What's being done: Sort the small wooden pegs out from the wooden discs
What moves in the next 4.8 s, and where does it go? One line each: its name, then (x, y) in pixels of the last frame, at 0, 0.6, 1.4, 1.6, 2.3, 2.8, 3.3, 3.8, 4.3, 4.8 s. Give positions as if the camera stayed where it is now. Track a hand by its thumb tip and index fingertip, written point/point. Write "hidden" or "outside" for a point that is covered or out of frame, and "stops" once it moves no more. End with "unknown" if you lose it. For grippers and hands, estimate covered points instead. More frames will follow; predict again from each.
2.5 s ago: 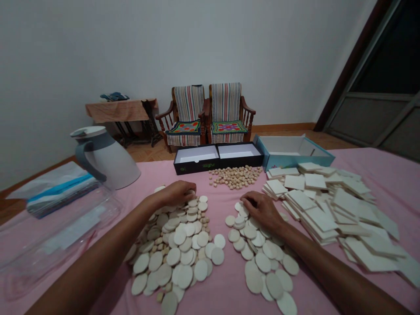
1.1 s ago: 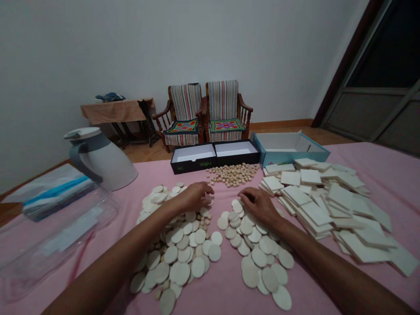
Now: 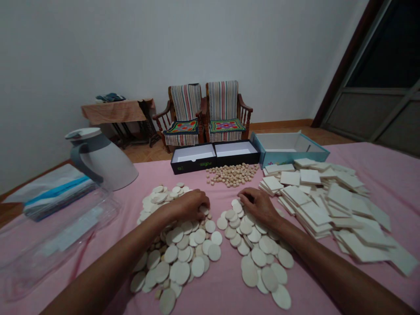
pale wooden disc: (210, 226) (212, 224) (225, 231) (225, 231) hidden hidden hidden hidden hidden hidden
left hand: (202, 215)/(210, 211) (208, 234)/(214, 226) (200, 212)/(203, 213) (187, 221)/(190, 223) (181, 224)/(185, 222) stops
right hand: (242, 196)/(239, 200) (242, 196)/(239, 200) (242, 196)/(238, 199) (232, 202)/(227, 204) (216, 189)/(211, 187) (206, 199)/(202, 199) (204, 193)/(199, 194) (213, 183)/(208, 183) (212, 219)/(205, 218) (214, 192)/(207, 190)

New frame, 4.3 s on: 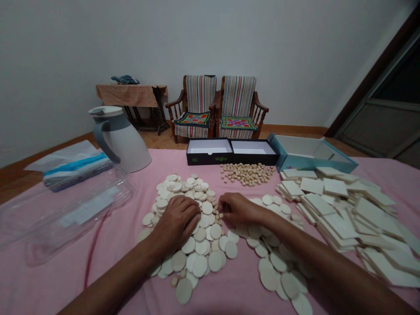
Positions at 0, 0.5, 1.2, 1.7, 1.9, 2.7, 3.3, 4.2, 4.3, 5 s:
pale wooden disc: (211, 193) (211, 193) (226, 195) hidden hidden hidden hidden hidden hidden hidden
right hand: (229, 214)/(222, 212) (231, 187)/(225, 185) (233, 197)/(224, 198) (230, 199)/(221, 198) (218, 199)/(210, 200) (230, 199)/(224, 200) (227, 184)/(221, 181) (222, 200)/(214, 200) (220, 205)/(212, 204) (226, 208)/(221, 206)

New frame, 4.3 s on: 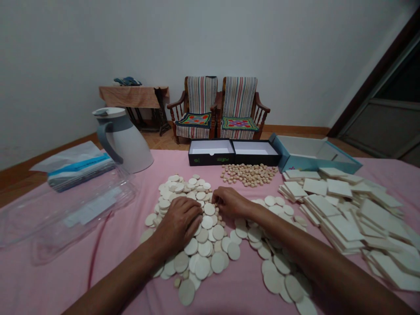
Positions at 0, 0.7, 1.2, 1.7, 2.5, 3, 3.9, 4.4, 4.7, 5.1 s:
pale wooden disc: (236, 236) (236, 236) (236, 236) (236, 236) (229, 243) (233, 242) hidden hidden hidden hidden
pale wooden disc: hidden hidden hidden hidden (222, 231) (222, 231) (222, 228) (239, 219) (234, 219) (234, 219)
right hand: (222, 206)/(214, 205) (229, 209)/(223, 207) (232, 186)/(225, 182) (227, 202)/(221, 200) (227, 251)/(231, 242) (242, 243)/(241, 238) (226, 237)/(220, 237) (242, 227)/(241, 228) (232, 238)/(231, 244) (241, 183)/(235, 181)

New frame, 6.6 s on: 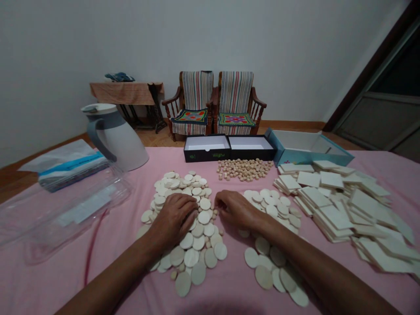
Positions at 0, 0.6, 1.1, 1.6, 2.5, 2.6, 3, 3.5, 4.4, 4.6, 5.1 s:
right hand: (224, 208)/(218, 207) (237, 191)/(232, 188) (230, 233)/(223, 231) (231, 196)/(226, 194) (222, 211)/(216, 211) (226, 202)/(219, 199) (219, 221)/(215, 217) (229, 193)/(222, 187) (225, 197)/(219, 194) (236, 187)/(234, 185) (248, 215)/(244, 214)

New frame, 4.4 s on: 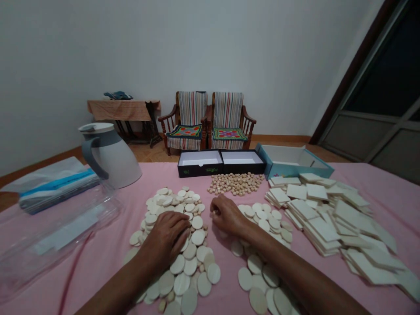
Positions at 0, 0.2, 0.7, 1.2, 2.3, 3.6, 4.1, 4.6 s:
right hand: (218, 213)/(212, 210) (228, 201)/(226, 200) (241, 231)/(237, 230) (240, 233)/(237, 233) (239, 233)/(237, 234) (239, 234)/(236, 234) (239, 234)/(237, 235) (267, 208)/(259, 212)

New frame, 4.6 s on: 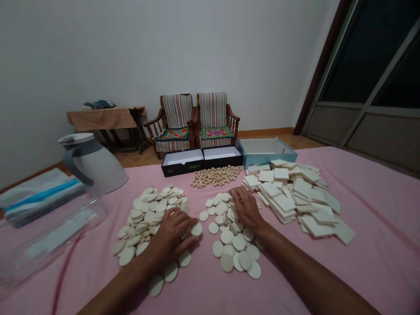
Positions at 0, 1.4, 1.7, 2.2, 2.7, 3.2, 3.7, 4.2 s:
left hand: (198, 235)/(199, 223) (194, 186)/(198, 181) (187, 207)/(192, 205) (186, 205)/(189, 209) (191, 221)/(191, 218) (197, 205)/(199, 198) (184, 213)/(184, 211) (190, 200)/(193, 195)
right hand: (233, 192)/(229, 197) (231, 200)/(227, 201) stops

